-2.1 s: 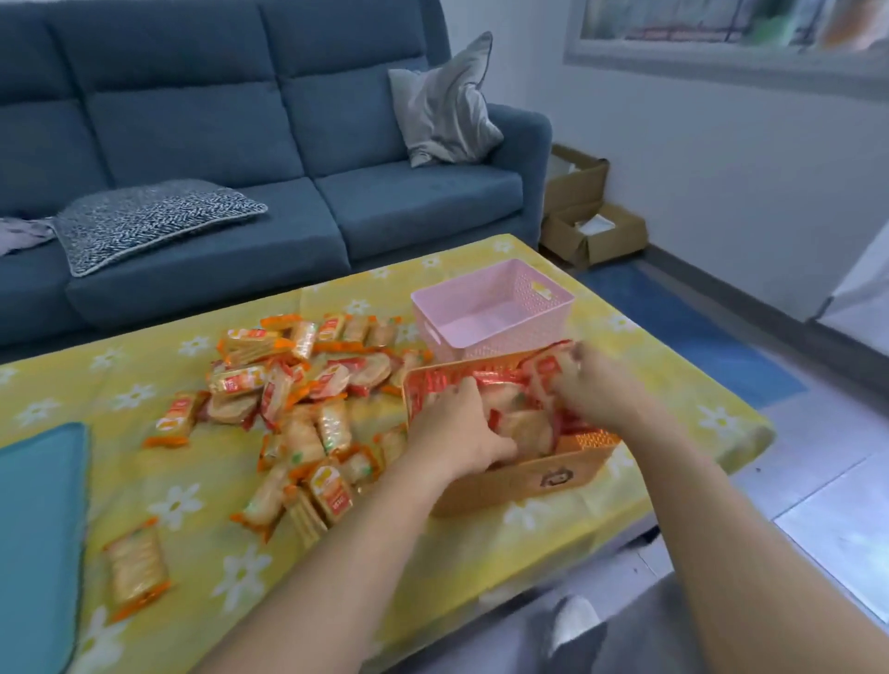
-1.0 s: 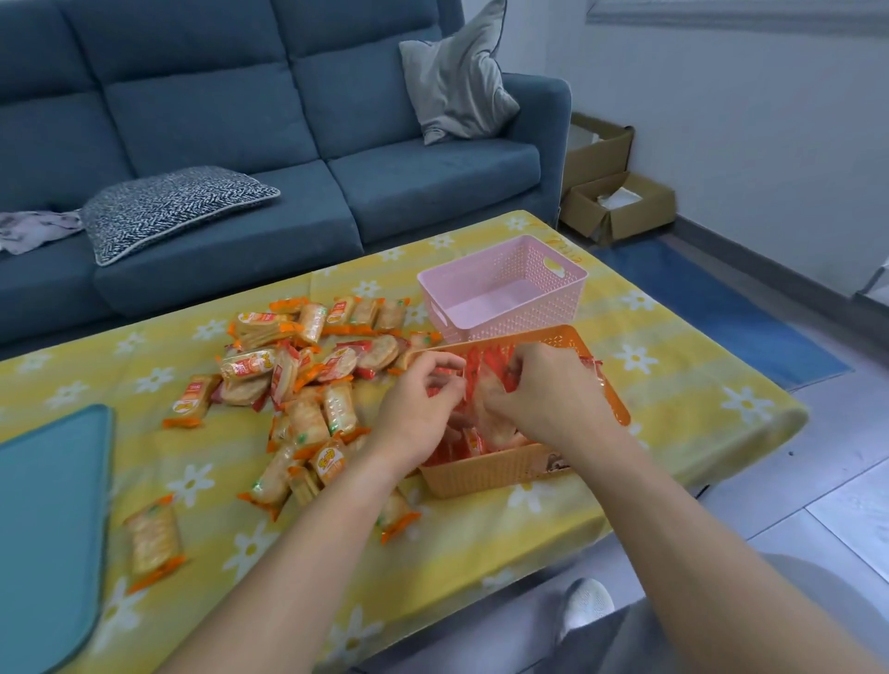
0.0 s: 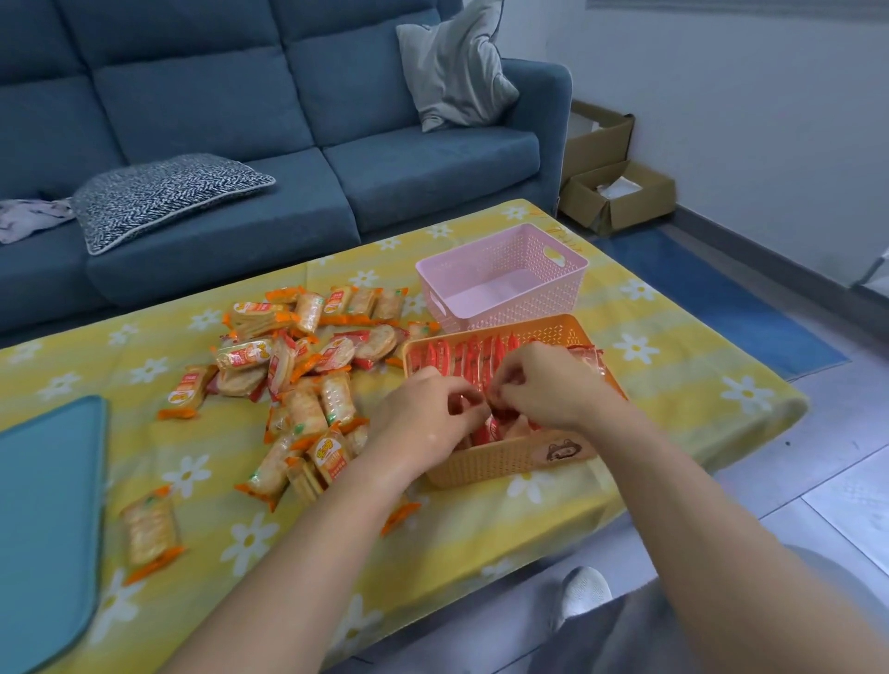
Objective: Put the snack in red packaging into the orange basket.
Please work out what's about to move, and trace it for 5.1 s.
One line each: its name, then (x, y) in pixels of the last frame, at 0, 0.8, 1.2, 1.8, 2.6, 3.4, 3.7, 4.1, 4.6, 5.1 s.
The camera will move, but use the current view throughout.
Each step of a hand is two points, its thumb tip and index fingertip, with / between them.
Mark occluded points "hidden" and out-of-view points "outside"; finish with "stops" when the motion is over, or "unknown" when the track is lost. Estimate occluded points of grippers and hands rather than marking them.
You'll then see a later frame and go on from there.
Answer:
red round-cracker packet: hidden (525, 383) (507, 390) (521, 409) hidden hidden hidden hidden hidden hidden
red round-cracker packet: (586, 364) hidden hidden hidden (552, 392) (569, 387) (567, 382) (571, 370) (545, 390) hidden
red round-cracker packet: hidden hidden hidden hidden hidden hidden hidden (578, 403) (578, 403) (571, 383)
left hand: (490, 397)/(483, 391) (480, 399)/(475, 388) (477, 376)/(487, 351) (527, 389)/(517, 378) (481, 376)/(498, 369) (539, 402)/(529, 392) (531, 378)/(525, 379) (523, 362)/(540, 320) (525, 390)/(555, 358) (547, 397)/(536, 373)
right hand: (512, 391)/(500, 406) (549, 345)/(537, 356) (539, 364)/(529, 364) (543, 391)/(529, 382) (547, 357)/(570, 372) (590, 331)/(574, 315) (580, 358)/(572, 337) (598, 338)/(585, 328) (582, 360)/(547, 358) (583, 347)/(556, 307)

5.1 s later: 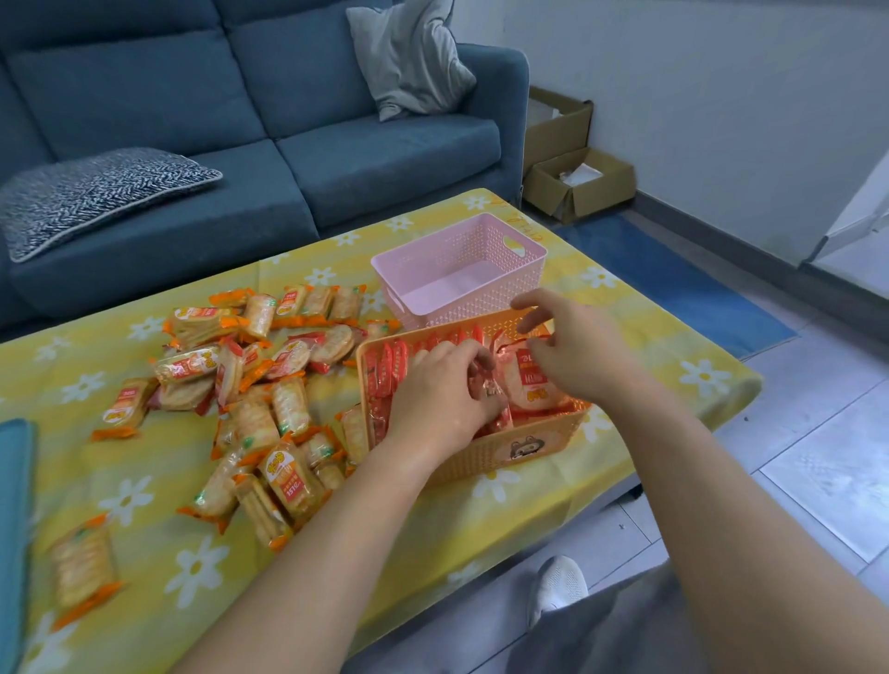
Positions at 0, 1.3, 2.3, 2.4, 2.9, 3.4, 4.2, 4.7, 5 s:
red round-cracker packet: (288, 360) (288, 360) (276, 358) (281, 352) (209, 357) (120, 362) (184, 386) (157, 424) (92, 406)
red round-cracker packet: (331, 346) (331, 346) (311, 346) (313, 345) (314, 351) (152, 351) (157, 417) (119, 449) (59, 432)
red round-cracker packet: (182, 395) (182, 395) (182, 395) (182, 395) (182, 395) hidden hidden (132, 341) (189, 363)
left hand: (507, 394)/(494, 369) (510, 382)/(503, 354) (252, 357)/(271, 339) (266, 348)/(281, 327) (288, 358)/(292, 331) (103, 344)/(100, 340) (181, 366)/(175, 382) (154, 405)/(138, 405) (81, 381)/(77, 391)
right hand: (541, 340)/(512, 299) (539, 341)/(526, 343) (338, 335)/(317, 320) (339, 333)/(329, 322) (335, 359)/(340, 341) (193, 326)/(178, 316) (206, 411)/(231, 385) (81, 326)/(127, 346) (153, 344)/(191, 354)

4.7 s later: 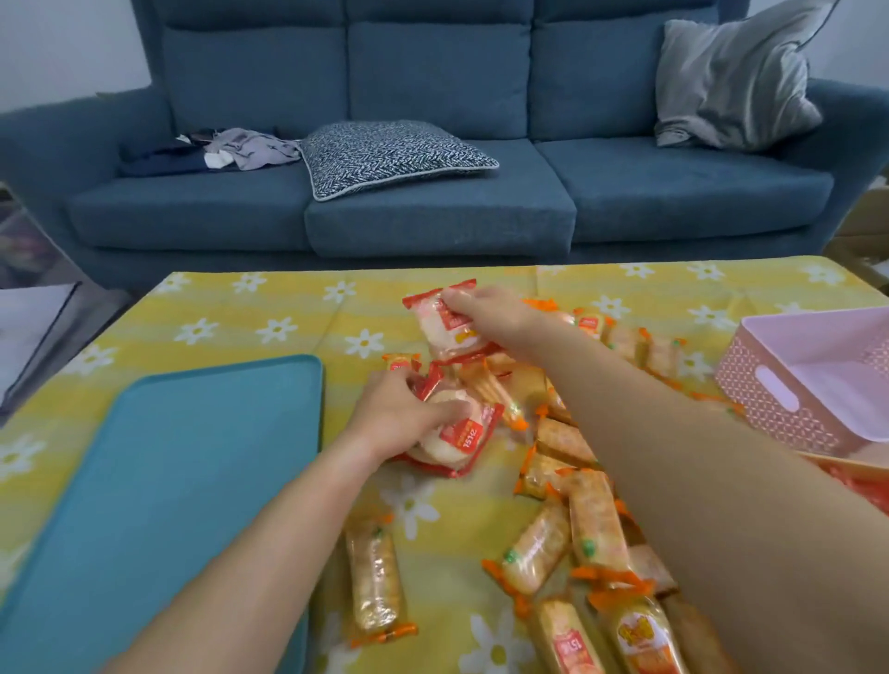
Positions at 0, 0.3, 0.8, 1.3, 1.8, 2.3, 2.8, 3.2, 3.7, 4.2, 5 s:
red round-cracker packet: (453, 427) (403, 381) (402, 356) (785, 439) outside outside outside outside hidden hidden hidden
red round-cracker packet: (438, 452) (391, 407) (402, 389) (841, 527) outside outside outside stops
red round-cracker packet: (447, 322) (471, 359) (480, 353) (884, 435) outside outside outside outside outside outside outside
left hand: (472, 411)/(443, 398) (411, 354)/(398, 360) (403, 321)/(373, 327) (839, 397)/(783, 391) outside/(870, 446) outside outside outside outside outside outside
right hand: (432, 296)/(447, 327) (462, 332)/(481, 352) (466, 333)/(499, 313) outside outside outside outside outside outside outside outside

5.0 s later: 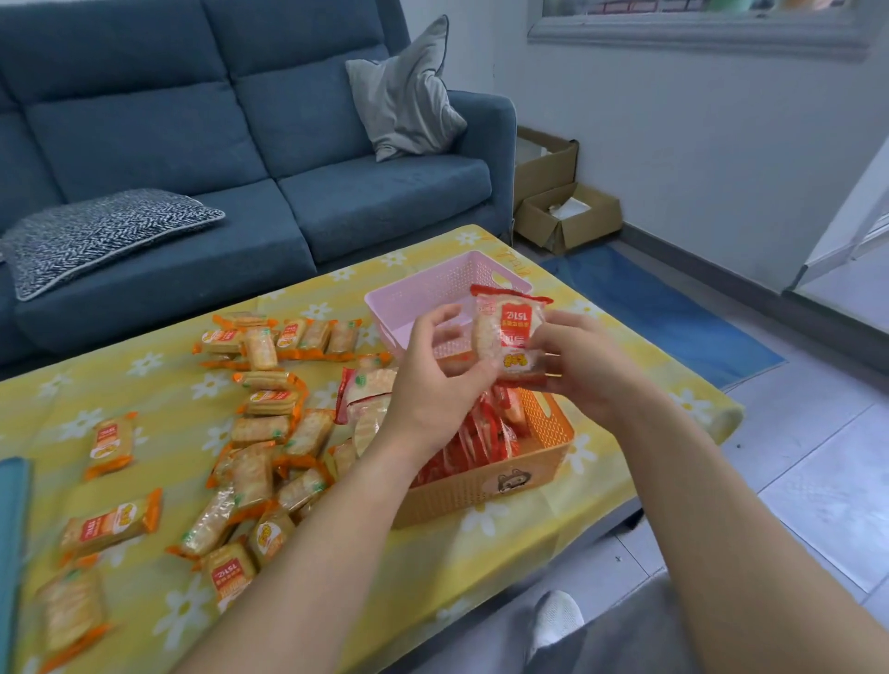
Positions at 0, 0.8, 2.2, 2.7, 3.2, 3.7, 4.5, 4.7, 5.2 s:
red round-cracker packet: (368, 391) (368, 391) (368, 391) (368, 391) (368, 391) (368, 391) (368, 391) (379, 397) (407, 413)
red round-cracker packet: (508, 333) (504, 413) hidden hidden hidden hidden hidden hidden hidden
red round-cracker packet: (372, 425) (404, 420) (517, 378) (517, 386) hidden hidden hidden hidden hidden
red round-cracker packet: (443, 392) (443, 392) (443, 392) (443, 392) (464, 392) (476, 340) (557, 405) hidden hidden
left hand: (500, 355)/(468, 308) (411, 426)/(400, 378) (505, 379)/(500, 374) (510, 365)/(509, 362) (464, 414)/(474, 347) (493, 347)/(471, 310) (449, 361)/(452, 351) (393, 396)/(370, 361) (405, 387)/(379, 345)
right hand: (522, 348)/(505, 333) (515, 414)/(528, 412) (520, 353)/(528, 366) (521, 375)/(537, 361) (509, 361)/(487, 348) (515, 326)/(505, 311) (535, 410)/(563, 401) (534, 398)/(554, 394) (541, 403)/(555, 398)

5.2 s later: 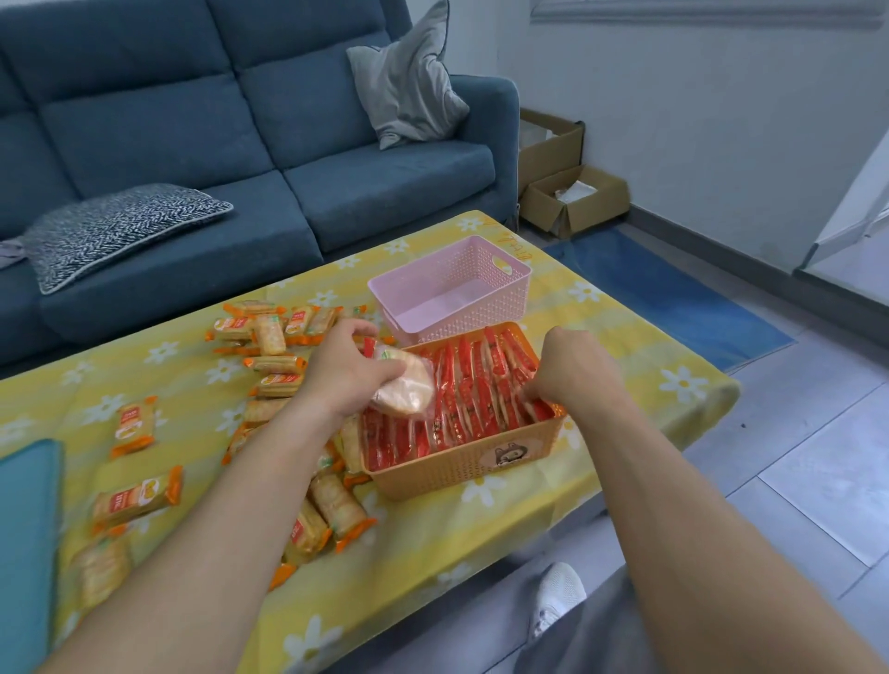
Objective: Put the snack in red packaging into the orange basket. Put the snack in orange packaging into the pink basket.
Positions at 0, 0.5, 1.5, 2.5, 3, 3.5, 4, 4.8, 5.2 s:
orange plastic basket: (460, 414) (460, 414) (460, 414) (460, 414) (460, 414) (452, 407) (290, 323) (394, 228) (426, 273)
pink plastic basket: (450, 292) (450, 292) (450, 292) (450, 292) (450, 292) (450, 292) (465, 292) (489, 332) (481, 329)
red round-cracker packet: (400, 384) (526, 336) (598, 327) (554, 385) hidden hidden hidden hidden hidden
left hand: (405, 366)/(380, 327) (464, 318)/(474, 318) (517, 383)/(525, 389) (533, 377)/(528, 367) (531, 396)/(529, 386) (363, 399)/(365, 425) (179, 349)/(195, 362) (339, 246)/(347, 250) (368, 286)/(371, 290)
right hand: (537, 381)/(550, 375) (533, 336)/(522, 322) (562, 335)/(572, 325) (537, 389)/(563, 387) (539, 376)/(539, 386) (513, 350)/(524, 376) (416, 293)/(407, 298) (416, 348)/(406, 341) (401, 341)/(395, 339)

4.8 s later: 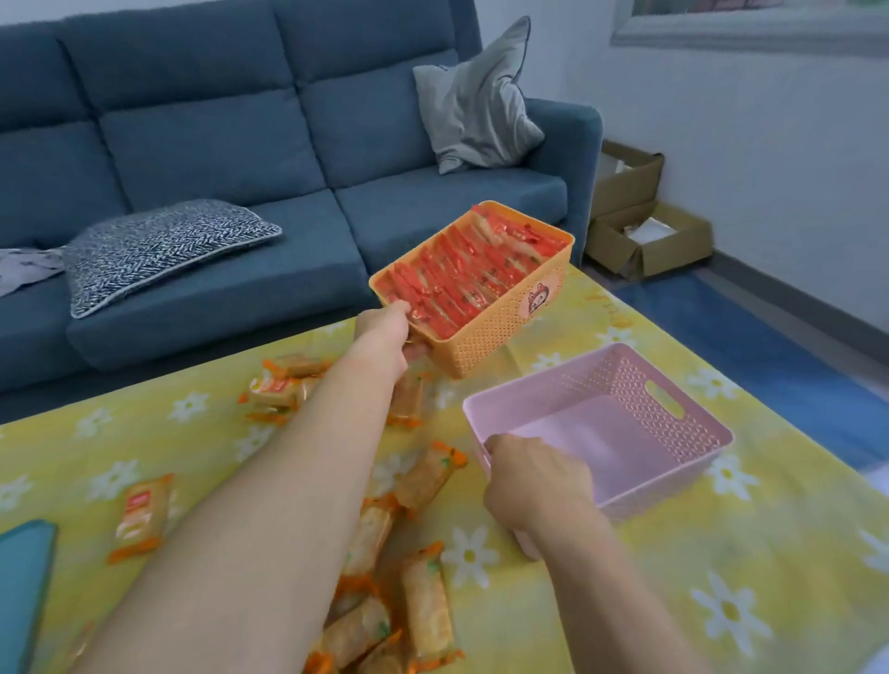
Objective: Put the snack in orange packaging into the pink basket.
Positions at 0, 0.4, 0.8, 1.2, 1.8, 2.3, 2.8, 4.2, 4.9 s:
orange plastic basket: (476, 288) (507, 341) stops
pink plastic basket: (600, 442) (590, 438) (552, 481) stops
bunch of orange snack packets: (368, 618) (368, 618) (368, 618) (409, 605) (411, 628) (378, 654) (333, 597) (534, 465) (498, 568)
left hand: (410, 309)/(418, 313) (437, 356)/(441, 361) (308, 496)/(312, 499) outside outside outside (253, 669)/(219, 615) (501, 367)/(482, 365) (409, 564)/(431, 526)
right hand: (512, 471)/(493, 449) (490, 456)/(477, 445) (384, 491)/(383, 494) (382, 622)/(411, 571) (328, 673)/(368, 669) outside outside/(302, 588) (558, 401)/(583, 376) (467, 566)/(485, 516)

